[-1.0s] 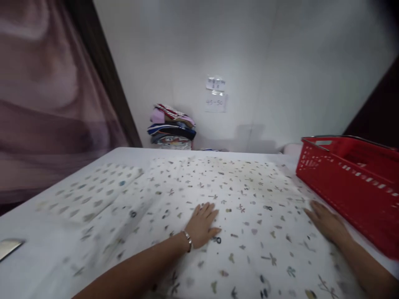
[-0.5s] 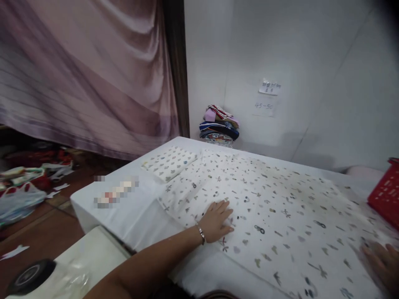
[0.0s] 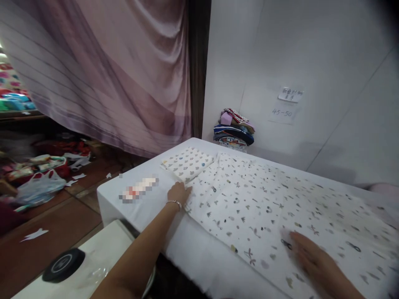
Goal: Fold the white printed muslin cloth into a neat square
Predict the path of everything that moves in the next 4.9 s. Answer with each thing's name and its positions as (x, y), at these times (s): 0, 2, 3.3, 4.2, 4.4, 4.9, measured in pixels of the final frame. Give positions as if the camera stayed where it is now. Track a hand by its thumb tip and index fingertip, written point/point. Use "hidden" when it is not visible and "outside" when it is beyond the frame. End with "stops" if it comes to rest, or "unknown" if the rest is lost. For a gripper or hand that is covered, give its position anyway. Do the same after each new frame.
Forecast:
large white printed muslin cloth: (274, 208) (267, 204) (261, 200) (257, 198) (257, 198) (254, 197)
right hand: (297, 249)/(289, 236) (220, 200)/(222, 191) (206, 193)/(200, 195) (197, 183)/(195, 185) (194, 182)/(194, 184) (188, 183)/(187, 184)

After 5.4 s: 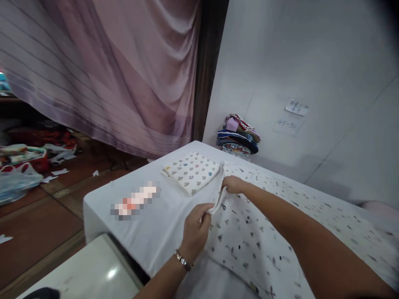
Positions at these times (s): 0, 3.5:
large white printed muslin cloth: (284, 220) (311, 250)
left hand: (209, 214)/(215, 206) (215, 270)/(230, 268)
right hand: (229, 189)/(220, 190) (268, 208)/(264, 208)

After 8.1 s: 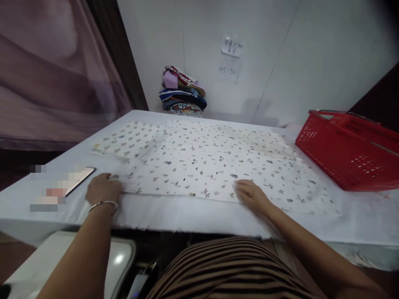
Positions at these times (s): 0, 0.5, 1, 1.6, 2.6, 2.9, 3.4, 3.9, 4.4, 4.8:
left hand: (117, 181)/(110, 175) (190, 198)/(192, 197) (204, 161)/(202, 158) (213, 143)/(206, 137) (214, 129)/(211, 130) (215, 129)/(209, 126) (215, 141)/(210, 135) (216, 139)/(210, 134) (220, 150)/(216, 143) (209, 166)/(207, 160)
right hand: (239, 191)/(233, 188) (225, 203)/(220, 202) (239, 158)/(238, 154) (237, 142)/(240, 139) (236, 129)/(237, 133) (234, 129)/(237, 130) (269, 142)/(273, 141) (269, 138)/(273, 138) (271, 150)/(274, 147) (270, 165)/(268, 159)

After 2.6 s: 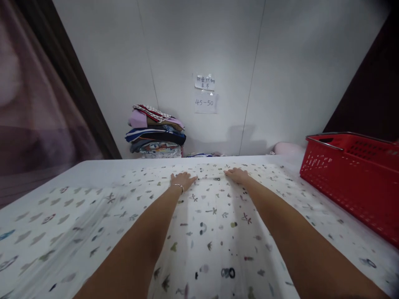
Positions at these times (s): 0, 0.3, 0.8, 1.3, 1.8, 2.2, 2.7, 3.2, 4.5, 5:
large white printed muslin cloth: (211, 216) (211, 214) (210, 217) (209, 214) (207, 213) (205, 234) (212, 258) (212, 257) (211, 260) (211, 266)
left hand: (196, 176)/(192, 176) (197, 175)/(190, 170) (197, 197)/(190, 186) (199, 193)/(191, 183) (205, 218)/(199, 201) (177, 294)/(179, 257) outside outside outside outside
right hand: (225, 171)/(228, 173) (223, 170)/(227, 168) (273, 183)/(276, 178) (271, 176)/(274, 172) (281, 197)/(281, 189) (293, 241)/(284, 223) outside outside outside outside

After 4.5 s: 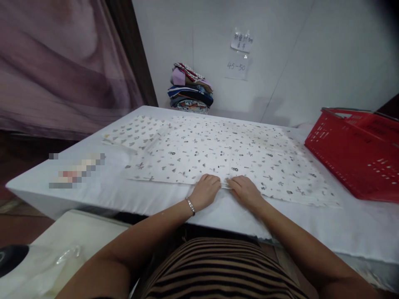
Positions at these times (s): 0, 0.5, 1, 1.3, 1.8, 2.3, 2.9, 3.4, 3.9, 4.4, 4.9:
large white printed muslin cloth: (224, 151) (224, 153) (223, 153) (223, 153) (219, 149) (222, 149) (219, 147) (218, 145) (220, 148) (223, 148) (217, 147)
left hand: (218, 187)/(219, 189) (209, 185)/(211, 186) (201, 186)/(203, 188) (200, 186)/(201, 188) (195, 184)/(196, 184) (172, 182)/(175, 184) (166, 186)/(171, 187) (166, 186)/(170, 187) (163, 185)/(167, 187) (153, 181)/(158, 181) (158, 185)/(158, 183)
right hand: (231, 187)/(227, 184) (227, 187)/(221, 184) (218, 189)/(215, 186) (215, 189)/(213, 191) (211, 187)/(208, 188) (208, 190)/(205, 190) (197, 189)/(193, 189) (181, 187)/(177, 186) (173, 186)/(170, 187) (170, 185)/(167, 187) (169, 182)/(167, 185)

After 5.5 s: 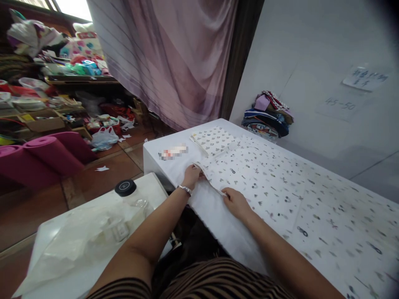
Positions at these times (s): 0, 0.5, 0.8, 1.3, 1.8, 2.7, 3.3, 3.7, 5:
left hand: (203, 169)/(202, 165) (196, 166)/(196, 167) (193, 166)/(193, 167) (194, 164)/(191, 162) (213, 193)/(213, 191) (209, 193)/(207, 197) (205, 188)/(207, 189) (201, 188)/(205, 189) (194, 169)/(190, 168)
right hand: (225, 197)/(221, 195) (220, 198)/(216, 194) (220, 198)/(215, 193) (222, 197)/(216, 194) (221, 193)/(218, 193) (216, 195)/(216, 197) (219, 195)/(216, 194) (216, 196)/(210, 190) (216, 198)/(210, 193)

